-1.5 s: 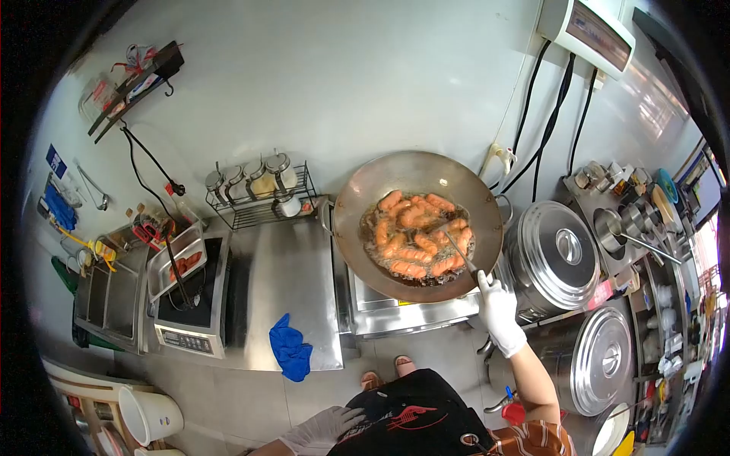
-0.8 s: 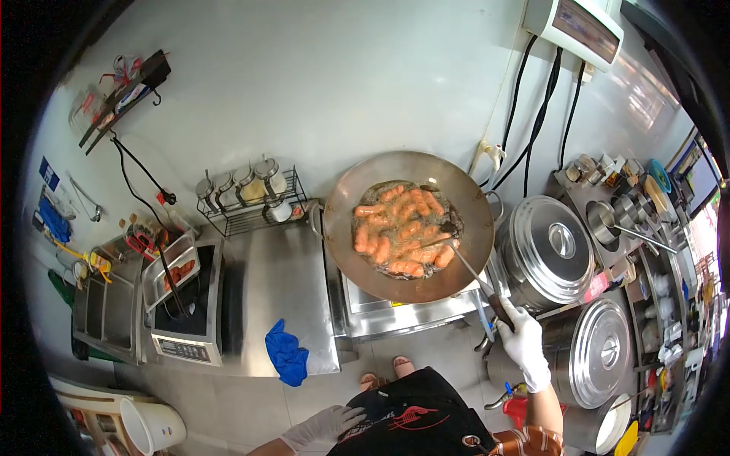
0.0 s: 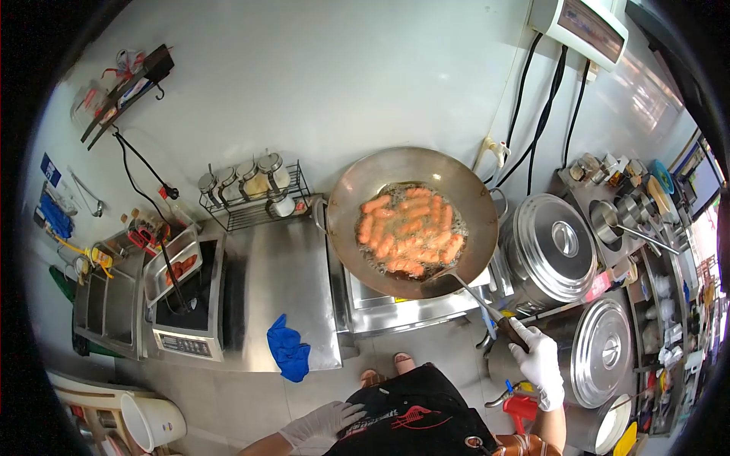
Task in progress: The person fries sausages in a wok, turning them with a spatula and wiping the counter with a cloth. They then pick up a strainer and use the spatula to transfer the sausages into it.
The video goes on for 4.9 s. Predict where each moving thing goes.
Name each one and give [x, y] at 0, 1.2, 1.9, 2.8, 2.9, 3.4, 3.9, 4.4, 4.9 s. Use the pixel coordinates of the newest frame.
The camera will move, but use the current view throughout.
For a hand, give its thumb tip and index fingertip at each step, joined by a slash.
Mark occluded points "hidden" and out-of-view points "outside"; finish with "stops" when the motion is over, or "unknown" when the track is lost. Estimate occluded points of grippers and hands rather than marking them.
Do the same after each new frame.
metal spatula with dark wooden handle: [477, 298] [429, 232] [462, 265] [438, 276] [431, 267] [437, 230] [476, 250] [492, 284] [482, 288]
right hand: [514, 349]/[516, 319] [456, 269]/[454, 247] [493, 314]/[495, 287] [466, 319]/[468, 293] [457, 308]/[459, 283] [465, 269]/[462, 247] [505, 304]/[509, 276] [526, 332]/[528, 303] [524, 340]/[525, 311]

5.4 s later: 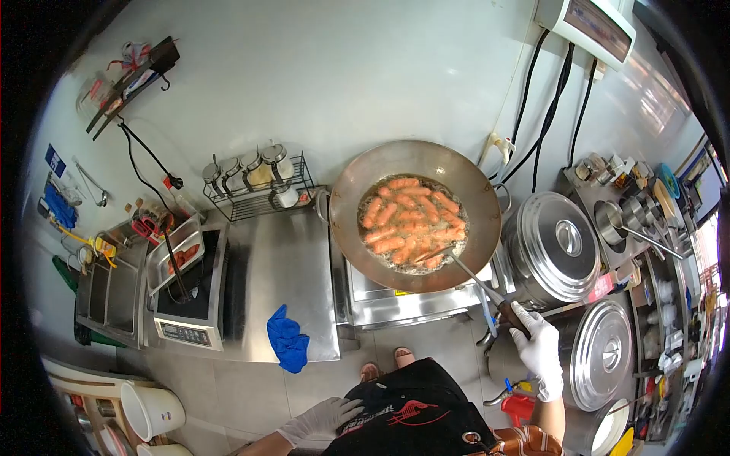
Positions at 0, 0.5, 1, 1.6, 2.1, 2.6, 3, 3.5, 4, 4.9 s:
metal spatula with dark wooden handle: [474, 277] [475, 256] [497, 236] [463, 238] [419, 234] [455, 219] [430, 205] [457, 243] [494, 281] [415, 275]
blue cloth: [287, 339] [287, 339] [287, 339] [287, 339] [287, 339] [287, 339] [287, 339] [287, 339] [287, 339] [311, 328]
left hand: [348, 425]/[361, 407] [344, 424]/[362, 406] [344, 424]/[361, 405] [351, 424]/[363, 405] [358, 420]/[366, 407] [365, 419]/[372, 403] [363, 427]/[375, 407] [351, 433]/[360, 409] [308, 412]/[303, 382] [324, 386]/[303, 374]
right hand: [515, 332]/[518, 303] [500, 300]/[505, 278] [521, 290]/[527, 267] [496, 289]/[500, 262] [461, 265]/[452, 242] [493, 261]/[490, 236] [455, 237]/[457, 214] [484, 292]/[486, 266] [510, 349]/[513, 321] [351, 365]/[341, 347]

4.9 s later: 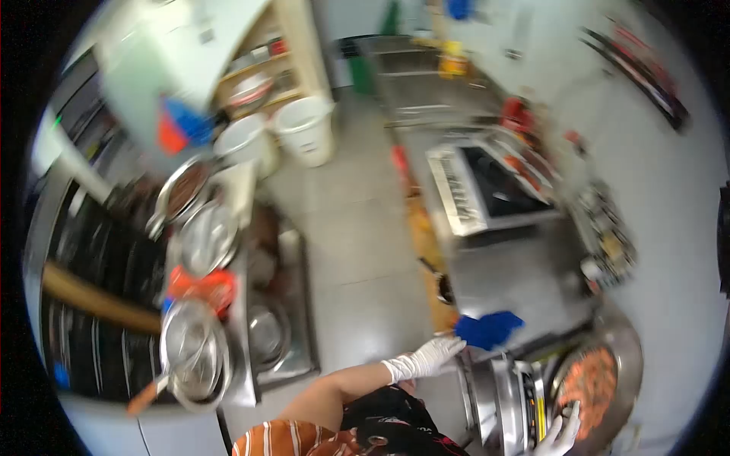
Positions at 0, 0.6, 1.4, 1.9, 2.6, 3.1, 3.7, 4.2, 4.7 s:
metal spatula with dark wooden handle: [565, 413] hidden hidden hidden [566, 444] stops
wire strainer with wooden handle: [188, 353] [188, 353] [190, 342] [199, 333] [417, 340] [540, 287] [545, 267] [559, 268] [562, 274]
large steel basin: [196, 358] [196, 358] [199, 347] [205, 340] [413, 351] [534, 300] [543, 280] [555, 278] [555, 283]
left hand: [453, 368]/[461, 343] [231, 399]/[237, 399] [189, 378]/[192, 377] [182, 367]/[188, 366] [307, 318]/[317, 327] [458, 266]/[465, 272] [500, 244]/[503, 249] [504, 250]/[506, 252] [499, 254]/[499, 254]
right hand: [563, 415]/[578, 401] [286, 317]/[282, 318] [225, 305]/[224, 308] [246, 308]/[244, 309] [497, 337]/[493, 334] [585, 303]/[583, 302] [583, 298]/[579, 297] [624, 286]/[630, 285] outside

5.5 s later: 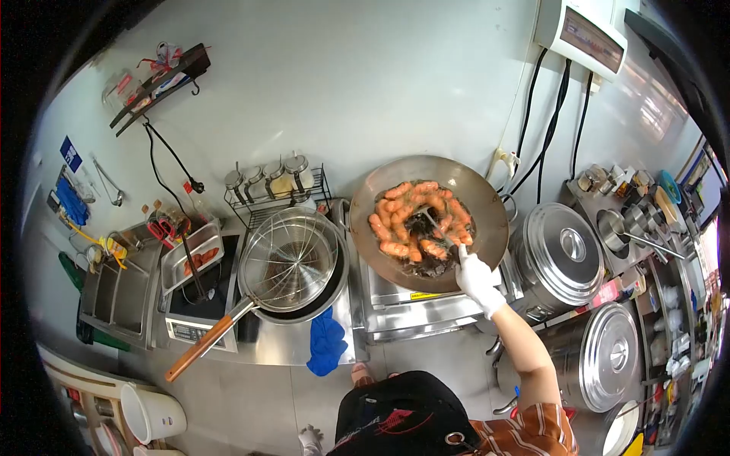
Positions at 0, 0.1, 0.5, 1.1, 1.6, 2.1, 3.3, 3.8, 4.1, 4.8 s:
metal spatula with dark wooden handle: [440, 230] [444, 228] [475, 258] [490, 287] [449, 279] [438, 231] [502, 288] [442, 262] [443, 234] [473, 262]
batch of orange frying sausages: [420, 220] [420, 220] [431, 235] [421, 228] [427, 231] [427, 218] [430, 228] [424, 227] [425, 220] [430, 235]
left hand: [304, 422]/[309, 424] [307, 423]/[312, 425] [319, 416]/[322, 420] [310, 409]/[312, 414] [307, 395]/[309, 398] [304, 418]/[306, 422] [325, 402]/[327, 406] [323, 407]/[324, 410] [322, 416]/[324, 419] [326, 410]/[327, 413]
right hand: [460, 266]/[465, 246] [466, 262]/[469, 242] [497, 291]/[498, 269] [508, 338]/[517, 309] [459, 319]/[466, 298] [448, 268]/[455, 248] [527, 330]/[532, 303] [466, 296]/[470, 276] [466, 264]/[469, 245] [494, 298]/[498, 279]

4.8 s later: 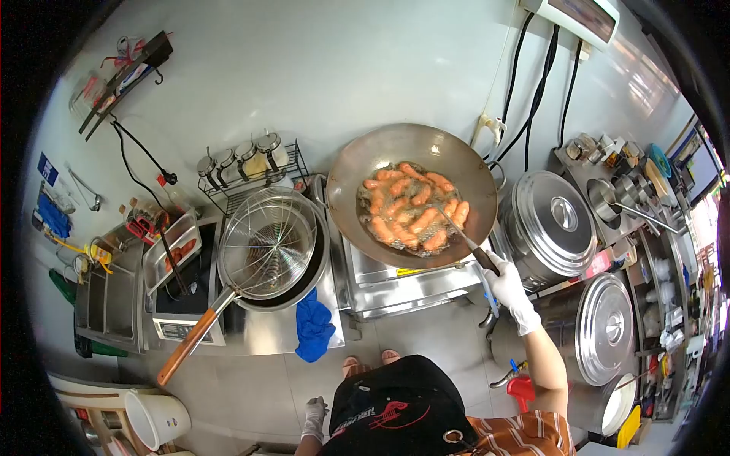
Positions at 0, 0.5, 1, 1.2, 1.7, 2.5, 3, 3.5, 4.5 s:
metal spatula with dark wooden handle: [461, 234] [474, 227] [453, 225] [442, 227] [433, 228] [431, 235] [435, 244] [439, 232] [433, 250]
right hand: [486, 272]/[489, 251] [499, 279]/[493, 266] [484, 278]/[477, 270] [478, 279]/[470, 269] [465, 275]/[458, 268] [473, 258]/[460, 260] [480, 263]/[466, 268] [480, 265]/[469, 267] [463, 293]/[465, 269]

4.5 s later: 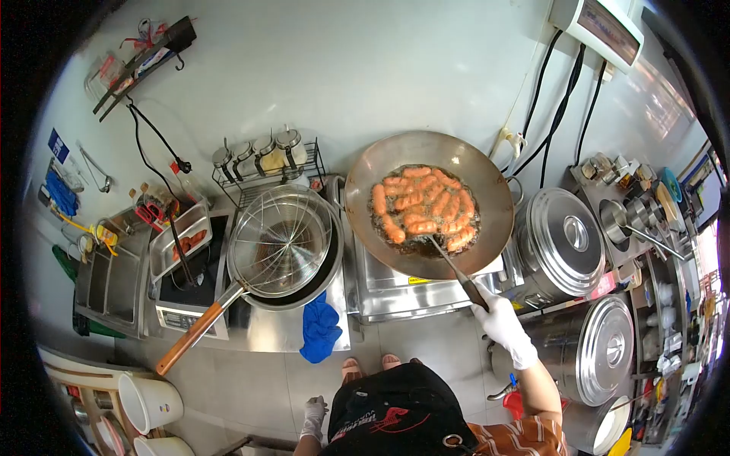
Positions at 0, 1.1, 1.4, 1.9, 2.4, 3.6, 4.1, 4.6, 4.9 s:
metal spatula with dark wooden handle: [449, 262] [473, 262] [441, 251] [442, 211] [463, 252] [473, 281] [436, 225] [469, 237] [462, 260]
right hand: [476, 308]/[479, 284] [491, 304]/[496, 278] [463, 293]/[467, 270] [461, 249]/[466, 228] [480, 291]/[484, 268] [502, 331]/[508, 305] [454, 263]/[462, 244] [490, 280]/[495, 257] [484, 302]/[490, 280]

